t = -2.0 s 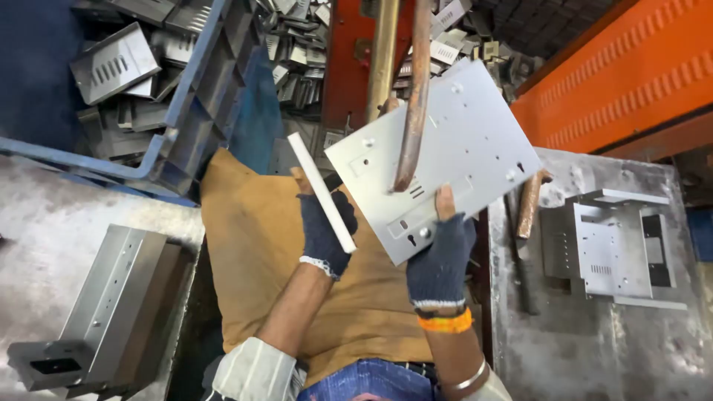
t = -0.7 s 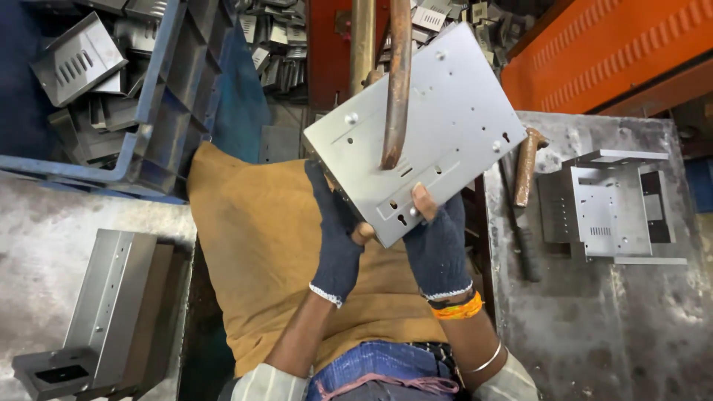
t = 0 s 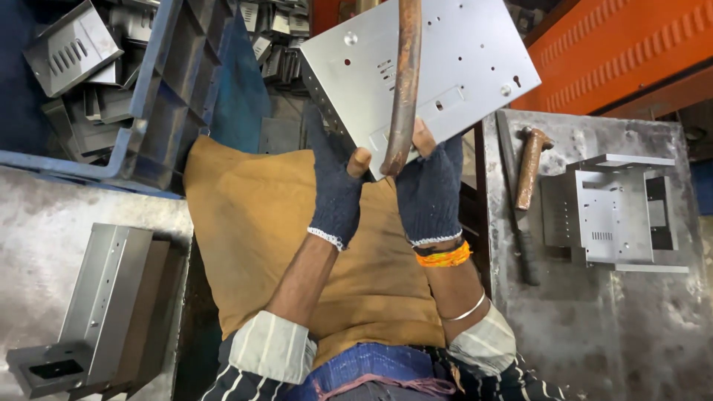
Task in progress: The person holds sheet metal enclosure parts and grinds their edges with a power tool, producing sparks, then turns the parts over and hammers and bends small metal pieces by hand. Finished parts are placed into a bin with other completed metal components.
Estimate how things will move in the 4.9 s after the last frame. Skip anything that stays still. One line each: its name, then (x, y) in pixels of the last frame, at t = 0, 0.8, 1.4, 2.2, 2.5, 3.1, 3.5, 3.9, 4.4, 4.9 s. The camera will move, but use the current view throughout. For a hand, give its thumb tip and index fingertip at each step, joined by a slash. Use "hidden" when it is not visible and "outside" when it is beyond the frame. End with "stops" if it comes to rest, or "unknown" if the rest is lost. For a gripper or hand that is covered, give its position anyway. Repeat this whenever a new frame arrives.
folded sheet metal enclosure chassis: (418, 72) (426, 98) (443, 109) (447, 97) (437, 85) (423, 72) (392, 86) (378, 79) (433, 100) (439, 162)
louvered metal end panel: (329, 111) hidden hidden hidden hidden hidden hidden hidden hidden (368, 145)
left hand: (368, 153)/(314, 103) (315, 132)/(285, 96) (345, 166)/(362, 143) (354, 175)/(363, 150) (392, 183)/(371, 133) (365, 182)/(348, 132) (336, 183)/(331, 167) (312, 178)/(303, 156) (365, 167)/(333, 141) (386, 164)/(364, 93)
right hand: (418, 128)/(424, 102) (436, 146)/(442, 107) (455, 144)/(467, 113) (464, 135)/(477, 96) (468, 107)/(471, 78) (456, 101)/(450, 75) (430, 110)/(432, 79) (422, 101)/(413, 79) (484, 136)/(460, 122) (416, 121)/(423, 141)

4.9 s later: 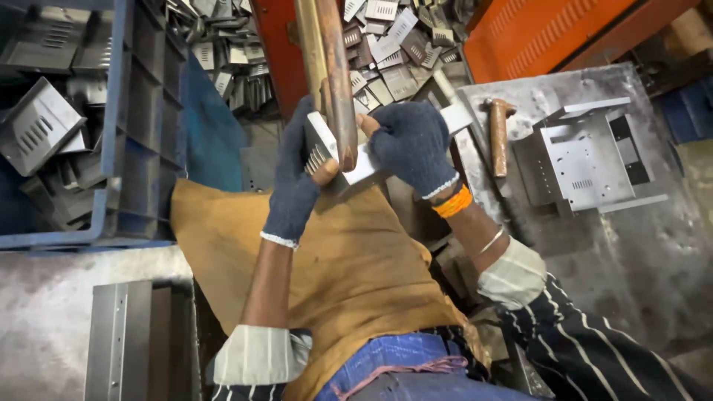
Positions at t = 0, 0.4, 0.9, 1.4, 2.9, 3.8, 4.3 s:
folded sheet metal enclosure chassis: (390, 150) (418, 129) (404, 120) (391, 169) (242, 135) (243, 137) (455, 228)
louvered metal end panel: (321, 150) (326, 152) (320, 140) (308, 197) (364, 144) (362, 136) (513, 243)
left hand: (340, 164)/(307, 103) (340, 177)/(306, 100) (330, 156)/(313, 98) (230, 207)/(257, 170) (316, 135)/(292, 146) (318, 138)/(295, 142) (507, 253)/(508, 229)
right hand: (358, 118)/(371, 135) (364, 127)/(389, 144) (352, 109)/(376, 129) (355, 158)/(382, 188) (347, 182)/(358, 120) (380, 135)/(365, 109) (552, 171)/(534, 202)

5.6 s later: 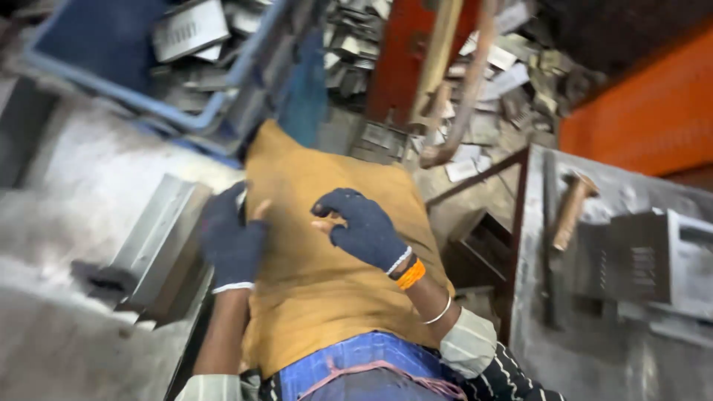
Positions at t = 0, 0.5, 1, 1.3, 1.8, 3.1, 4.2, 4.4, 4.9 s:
folded sheet metal enclosure chassis: (150, 245) (102, 256) (285, 147) (313, 145) (296, 140) (458, 144) (462, 114) (465, 96) (465, 84)
louvered metal end panel: (189, 30) (189, 30) (189, 30) (189, 30) (174, 29) (361, 177) (378, 129) (387, 103) (387, 90)
left hand: (266, 204)/(241, 185) (120, 276)/(77, 246) (168, 106)/(162, 88) (202, 111)/(199, 87) (196, 60)/(186, 45) (344, 155)/(377, 165) (393, 169)/(366, 112) (405, 140)/(369, 94) (400, 124)/(370, 84)
right hand: (318, 225)/(321, 208) (183, 263)/(156, 221) (306, 201)/(326, 185) (325, 191)/(350, 182) (315, 186)/(339, 178) (440, 190)/(452, 170) (445, 164)/(453, 146) (452, 139)/(459, 119) (452, 129)/(456, 116)

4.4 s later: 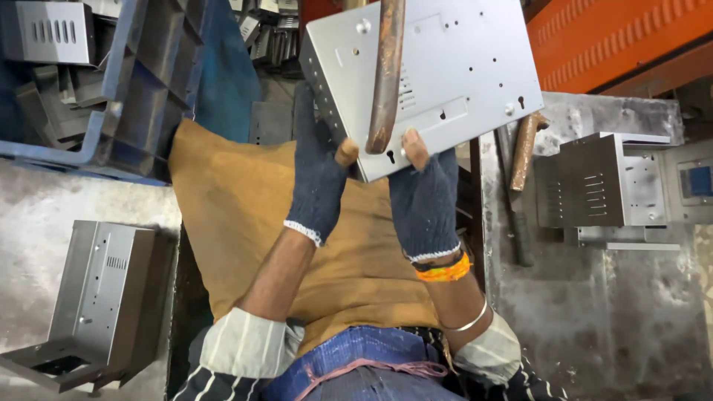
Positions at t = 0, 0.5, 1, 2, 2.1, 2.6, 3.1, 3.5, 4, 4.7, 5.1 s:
folded sheet metal enclosure chassis: (421, 78) (419, 60) (418, 65) (408, 127) (407, 123) (433, 147) (413, 128) (431, 106) (437, 90) (415, 62) (405, 66)
louvered metal end panel: (326, 106) (323, 88) (322, 90) hidden hidden hidden hidden hidden hidden hidden hidden
left hand: (357, 146)/(306, 84) (348, 126)/(305, 71) (350, 122)/(306, 75) (198, 109)/(235, 92) (278, 166)/(296, 134) (231, 167)/(246, 129) (314, 179)/(323, 135) (332, 164)/(346, 128) (341, 166)/(347, 143) (373, 178)/(351, 130) (359, 180)/(332, 130)
right hand: (414, 136)/(418, 105) (411, 121)/(414, 100) (408, 120)/(417, 91) (448, 175)/(434, 147) (449, 171)/(432, 146) (455, 191)/(450, 157) (467, 157)/(441, 133) (477, 117)/(470, 95) (466, 120)/(471, 101) (463, 76)/(449, 70) (450, 79)/(435, 66)

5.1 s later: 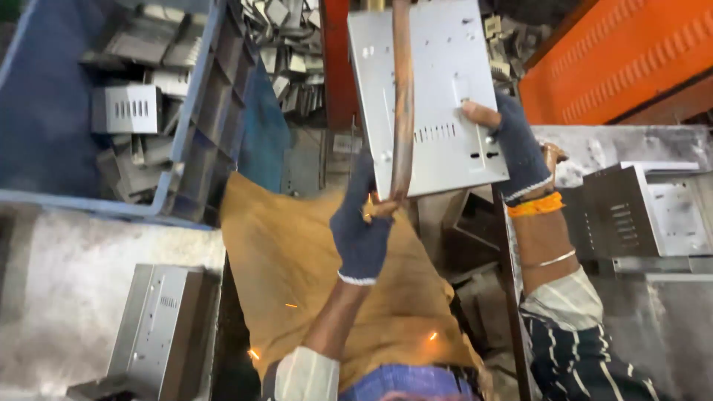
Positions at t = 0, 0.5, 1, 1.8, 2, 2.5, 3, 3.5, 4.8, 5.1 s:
folded sheet metal enclosure chassis: (429, 100) (396, 102) (375, 114) (436, 182) (469, 160) (475, 156) (468, 152) (365, 266) (317, 150) (321, 148)
louvered metal end panel: hidden hidden hidden (375, 165) (382, 166) (382, 169) (381, 166) (355, 247) (422, 169) (423, 165)
left hand: (394, 198)/(369, 156) (347, 205)/(340, 184) (315, 191)/(314, 182) (388, 175)/(368, 129) (394, 194)/(373, 128) (397, 201)/(381, 132) (374, 177)/(370, 122) (329, 261)/(322, 241) (377, 159)/(364, 157) (381, 156)/(363, 159)
right hand: (469, 108)/(455, 99) (439, 118)/(429, 98) (414, 130)/(417, 107) (422, 147)/(430, 163) (426, 145)/(440, 162) (426, 151)/(444, 170) (427, 155)/(437, 157) (431, 216)/(438, 243) (401, 203)/(423, 145) (401, 202)/(422, 146)

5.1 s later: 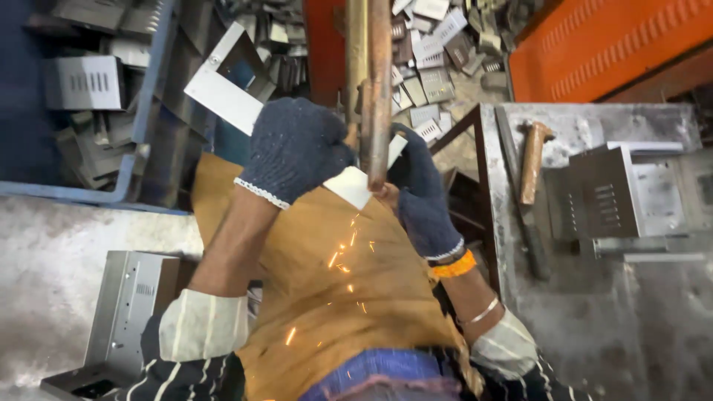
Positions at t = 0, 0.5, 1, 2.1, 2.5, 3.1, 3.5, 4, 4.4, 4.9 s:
folded sheet metal enclosure chassis: (284, 134) (294, 143) (325, 235) (324, 221) (326, 221) (369, 249) (470, 246) (674, 164) (655, 178) (655, 178)
louvered metal end panel: (393, 150) (394, 168) (334, 224) (329, 211) (331, 212) (378, 239) (552, 276) (587, 222) (613, 183) hidden
small copper-colored hammer: (531, 162) (531, 162) (536, 157) (445, 302) (466, 274) (533, 159) (542, 171) stops
left hand: (349, 142)/(331, 144) (355, 161)/(334, 164) (271, 221)/(279, 238) (267, 222)/(284, 216) (278, 227)/(290, 227) (321, 226)/(333, 236) (544, 252)/(518, 273) (570, 293)/(576, 284) (458, 238)/(464, 228) (198, 286)/(162, 271)
right hand: (370, 190)/(393, 130) (439, 137)/(426, 116) (522, 174)/(539, 176) (421, 295)/(440, 268) (443, 269)/(459, 247) (526, 164)/(549, 147) (604, 222)/(600, 225) outside (589, 183)/(603, 196) (260, 275)/(264, 261)

